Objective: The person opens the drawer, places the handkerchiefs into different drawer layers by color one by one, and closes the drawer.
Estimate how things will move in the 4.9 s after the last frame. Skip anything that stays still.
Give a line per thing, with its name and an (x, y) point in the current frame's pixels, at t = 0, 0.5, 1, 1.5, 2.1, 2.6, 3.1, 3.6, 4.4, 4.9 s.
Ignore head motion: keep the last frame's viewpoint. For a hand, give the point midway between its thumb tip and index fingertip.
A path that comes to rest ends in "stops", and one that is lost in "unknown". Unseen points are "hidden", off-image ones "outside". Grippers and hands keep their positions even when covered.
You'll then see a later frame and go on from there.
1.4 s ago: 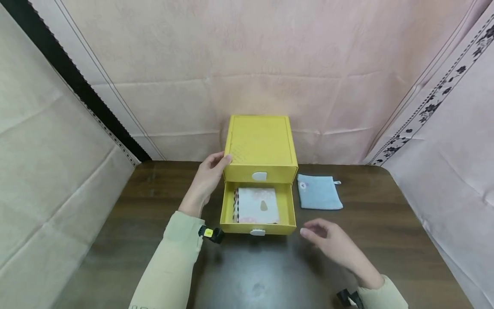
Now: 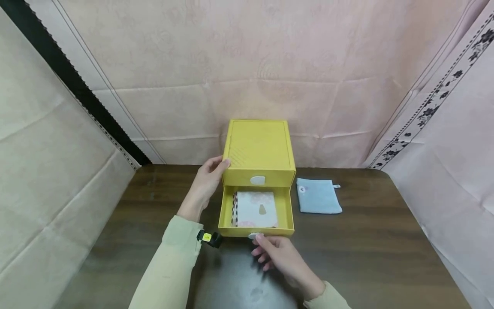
yellow drawer with white handle: (256, 230) (257, 228) (256, 227) (257, 215) (257, 200) (259, 192) stops
right hand: (253, 241) (254, 237) (254, 235) (254, 221) (254, 204) (256, 197) (255, 196) (260, 207) stops

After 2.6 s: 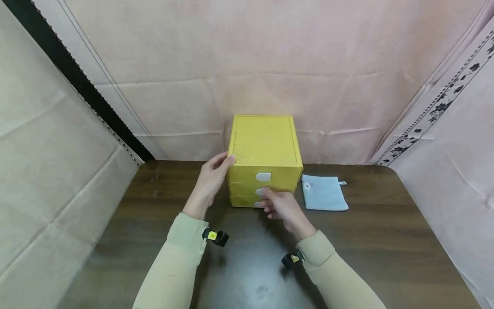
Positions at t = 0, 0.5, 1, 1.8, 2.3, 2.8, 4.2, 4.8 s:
yellow drawer with white handle: (260, 202) (260, 202) (260, 202) (261, 204) (261, 202) (261, 202) (261, 233) (261, 248)
right hand: (260, 194) (260, 193) (264, 205) (261, 208) (261, 207) (258, 206) (258, 242) (258, 256)

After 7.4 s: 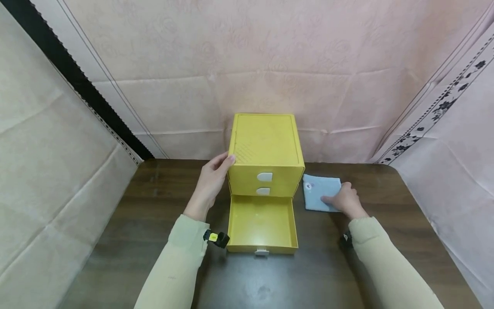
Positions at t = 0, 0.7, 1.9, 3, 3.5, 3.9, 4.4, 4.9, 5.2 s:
folded light blue handkerchief: (323, 193) (323, 195) (319, 197) (318, 211) (276, 219) (257, 213) (257, 217) (255, 220) (255, 221)
right hand: (332, 194) (332, 194) (325, 190) (321, 201) (278, 211) (259, 208) (258, 214) (261, 210) (268, 206)

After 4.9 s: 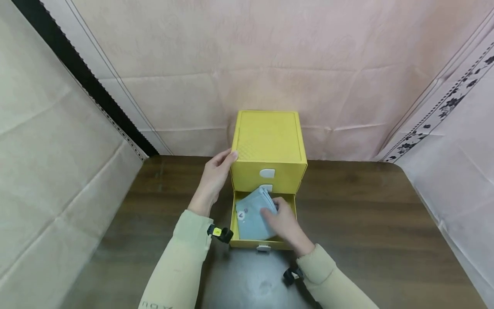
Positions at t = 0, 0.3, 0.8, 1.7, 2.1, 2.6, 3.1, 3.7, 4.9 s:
yellow drawer with white handle: (264, 243) (264, 243) (264, 243) (264, 243) (264, 243) (264, 243) (264, 243) (263, 242) (265, 202)
right hand: (264, 207) (271, 203) (276, 204) (292, 206) (304, 228) (294, 250) (275, 258) (259, 252) (264, 207)

